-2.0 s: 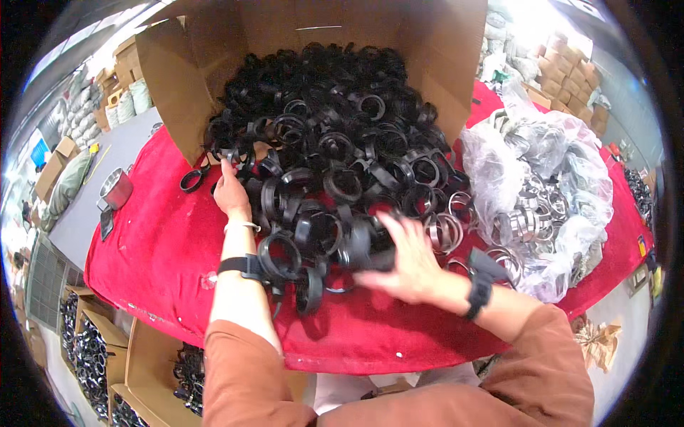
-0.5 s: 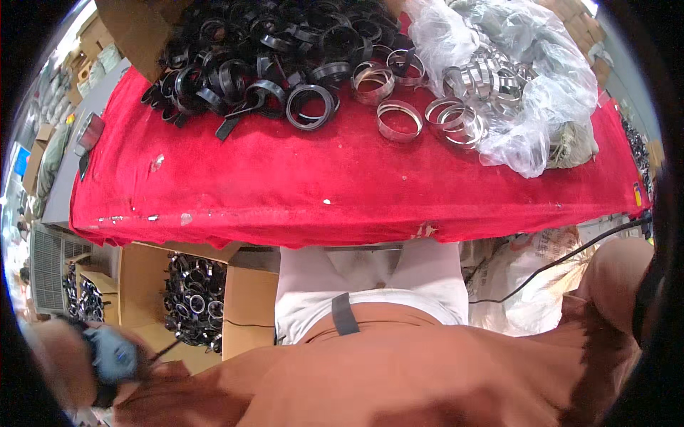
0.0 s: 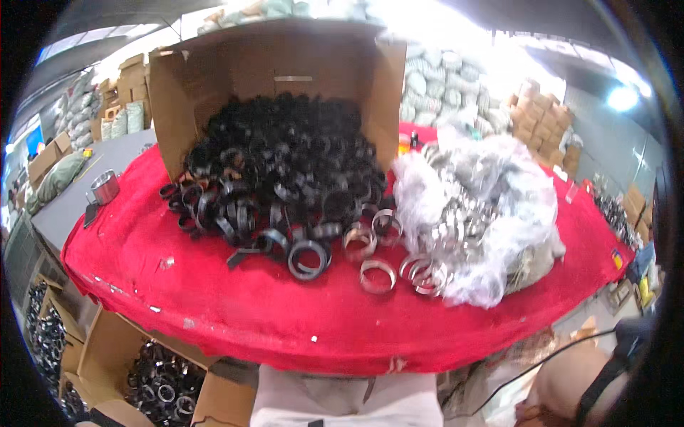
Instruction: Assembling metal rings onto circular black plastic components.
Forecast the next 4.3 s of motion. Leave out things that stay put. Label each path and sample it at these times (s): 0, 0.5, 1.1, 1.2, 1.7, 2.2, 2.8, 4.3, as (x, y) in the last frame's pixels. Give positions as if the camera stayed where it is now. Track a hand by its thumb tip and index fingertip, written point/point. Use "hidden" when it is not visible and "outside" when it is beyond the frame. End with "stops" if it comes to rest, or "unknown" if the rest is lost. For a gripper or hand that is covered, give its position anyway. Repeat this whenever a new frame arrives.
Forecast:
black plastic ring with handle: (308, 259) (308, 259) (315, 244) (311, 231) (307, 237) (313, 230) (298, 240) (313, 251)
shiny metal ring: (377, 275) (377, 275) (377, 275) (374, 270) (374, 264) (356, 269) (332, 266) (358, 282)
shiny metal ring: (377, 281) (377, 281) (377, 281) (373, 269) (383, 260) (344, 253) (388, 261) (387, 260)
right hand: (626, 306)/(627, 295) (343, 264)/(331, 251) (351, 243)/(338, 216) (365, 255)/(376, 214) (378, 281)/(380, 237) (381, 271)/(386, 245) (411, 264)/(392, 238) (360, 301)/(362, 256)

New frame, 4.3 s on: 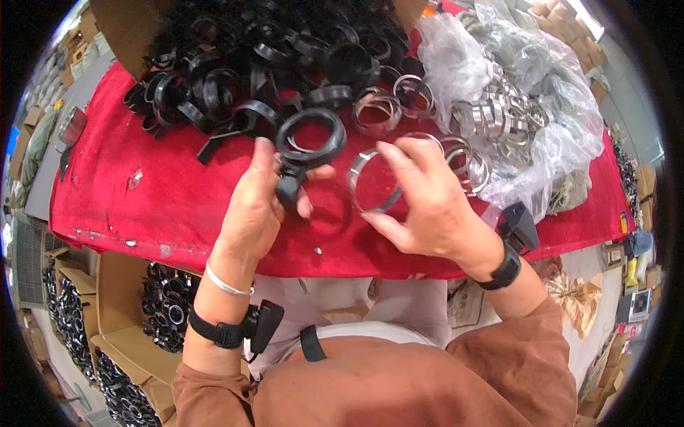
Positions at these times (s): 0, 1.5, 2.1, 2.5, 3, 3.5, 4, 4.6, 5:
black plastic ring with handle: (310, 140) (160, 145) (147, 134) (138, 127) stops
black plastic ring with handle: (254, 120) (254, 120) (327, 28) (361, 66) (357, 89) (382, 110) (360, 103) (375, 110) (374, 110)
shiny metal ring: (375, 181) (159, 144) (146, 133) (138, 125) stops
shiny metal ring: (421, 151) (421, 151) (421, 151) (421, 151) (421, 150) (417, 156) (408, 148) (395, 162) (394, 159)
left hand: (277, 143)/(314, 153) (144, 152)/(146, 162) (140, 119)/(117, 108) (334, 97)/(325, 78) (355, 107)/(364, 108) (381, 143)/(386, 137) (369, 134)/(374, 124) (373, 135)/(381, 141) (364, 132)/(376, 135)
right hand: (379, 213)/(387, 149) (283, 142)/(303, 113) (356, 8)/(355, 37) (421, 64)/(409, 97) (435, 163)/(426, 125) (417, 182)/(435, 119) (395, 175)/(412, 136) (407, 185)/(396, 133) (397, 179)/(389, 128)

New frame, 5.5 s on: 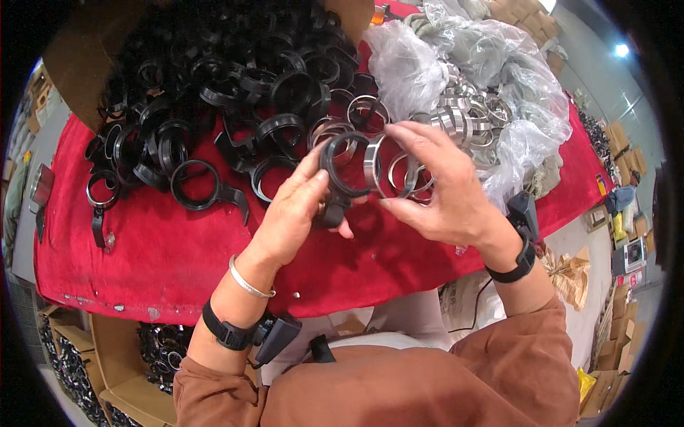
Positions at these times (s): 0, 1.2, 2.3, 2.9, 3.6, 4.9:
black plastic ring with handle: (347, 167) (104, 205) (114, 197) stops
black plastic ring with handle: (276, 179) (279, 179) (271, 140) (295, 130) (286, 128) (294, 126)
shiny metal ring: (389, 168) (105, 201) (113, 196) stops
shiny metal ring: (330, 139) (330, 139) (339, 139) (341, 164) (327, 165) (329, 178)
shiny metal ring: hidden hidden (339, 143) (348, 165) (332, 167) (307, 196)
shiny metal ring: hidden hidden (340, 140) (352, 164) (339, 165) (366, 183)
shiny metal ring: hidden hidden (339, 145) (344, 167) (330, 169) (327, 149)
left hand: (322, 167)/(335, 141) (112, 216)/(93, 204) (299, 181)/(291, 178) (326, 173)/(316, 156) (296, 159)/(306, 155) (308, 173)/(304, 158)
right hand: (396, 197)/(396, 129) (299, 204)/(298, 180) (365, 152)/(354, 134) (367, 166)/(361, 180) (349, 157)/(349, 157) (365, 209)/(360, 186)

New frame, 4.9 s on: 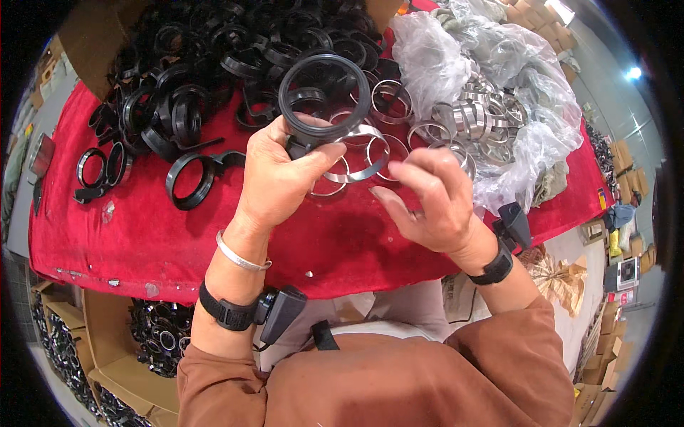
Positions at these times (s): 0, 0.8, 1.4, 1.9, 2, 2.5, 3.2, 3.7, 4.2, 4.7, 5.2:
black plastic ring with handle: (324, 98) (345, 123) (361, 125) (343, 138) (243, 125) hidden hidden hidden hidden hidden hidden
black plastic ring with handle: (190, 180) (190, 180) (190, 180) (190, 180) (190, 175) (192, 150) (203, 186) (224, 175) (225, 181) (226, 182) (287, 215)
shiny metal ring: (356, 154) (386, 124) (360, 125) (344, 138) (243, 121) hidden hidden hidden hidden hidden hidden
shiny metal ring: (327, 176) (327, 176) (327, 176) (327, 176) (327, 176) (322, 174) (316, 171) (330, 195) (330, 204) (325, 216) (316, 213)
left hand: (335, 147)/(331, 132) (322, 124)/(330, 99) (346, 136)/(344, 101) (336, 146)/(341, 120) (238, 140)/(228, 118) (116, 194)/(111, 163) (216, 228)/(225, 200) (187, 183)/(232, 182) (191, 193)/(217, 173) (191, 197)/(212, 169) (260, 214)/(268, 179)
right hand: (389, 189)/(390, 164) (391, 164)/(405, 93) (371, 162)/(378, 87) (369, 78)/(348, 124) (332, 95)/(322, 125) (262, 148)/(273, 143) (304, 192)/(338, 152) (316, 220)/(347, 174) (333, 228)/(327, 167) (346, 231)/(319, 198) (331, 246)/(310, 166)

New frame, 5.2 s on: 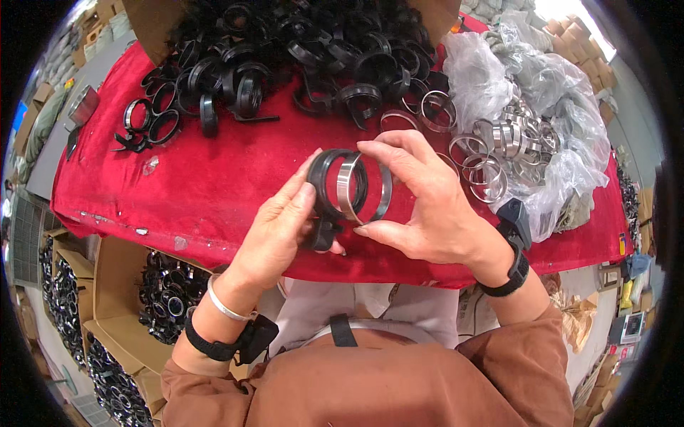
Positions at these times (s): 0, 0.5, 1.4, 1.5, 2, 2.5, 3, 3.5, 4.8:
black plastic ring with handle: (337, 187) (344, 184) (224, 185) (235, 188) (254, 210) (259, 204) (266, 234) (275, 231) (121, 144)
shiny metal ring: (364, 189) (343, 183) (222, 184) (234, 186) (253, 207) (262, 202) (288, 230) (285, 229) hidden
left hand: (312, 182)/(320, 156) (349, 206)/(339, 161) (231, 211)/(236, 184) (237, 195)/(242, 168) (250, 187)/(262, 163) (232, 171)/(270, 145) (247, 197)/(289, 175) (245, 203)/(283, 171) (152, 138)/(136, 112)
right hand: (371, 223)/(367, 146) (361, 226)/(363, 149) (254, 122)/(259, 160) (269, 121)/(276, 157) (302, 119)/(289, 165) (287, 241)/(273, 136) (309, 272)/(292, 181) (296, 272)/(302, 182) (267, 118)/(274, 118)

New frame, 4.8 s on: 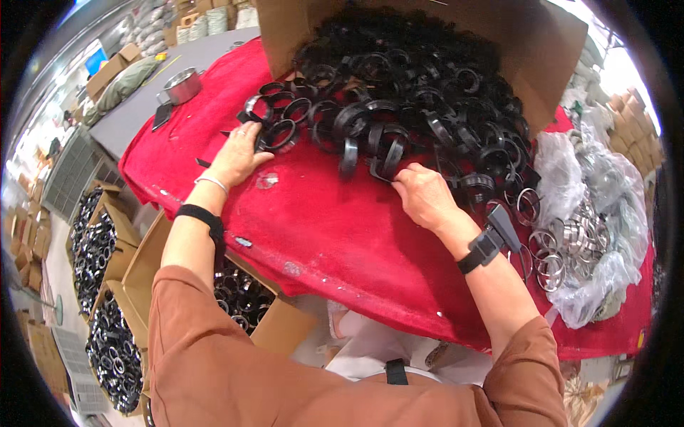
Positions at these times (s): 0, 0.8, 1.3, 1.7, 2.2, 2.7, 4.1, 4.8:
black plastic ring with handle: (239, 149) (259, 148) stops
black plastic ring with handle: (392, 157) (434, 241) (470, 244) (461, 245) (480, 261) (505, 288) hidden (337, 202)
black plastic ring with handle: hidden hidden hidden hidden hidden hidden (471, 181) (327, 217)
shiny metal ring: (519, 263) (519, 263) (509, 278) (505, 275) (515, 282) (499, 285) hidden (338, 202)
left hand: (267, 155)/(257, 123) (395, 217)/(415, 240) (453, 238)/(455, 234) (431, 224)/(447, 238) (450, 237)/(459, 230) (475, 262)/(480, 250) (373, 186)/(356, 137) (342, 242)/(337, 229)
right hand: (397, 183)/(402, 184) (497, 277)/(525, 261) (508, 296)/(508, 261) (489, 283)/(514, 264) (509, 295)/(517, 265) (488, 309)/(508, 260) (477, 141)/(483, 169) (481, 223)/(509, 209)

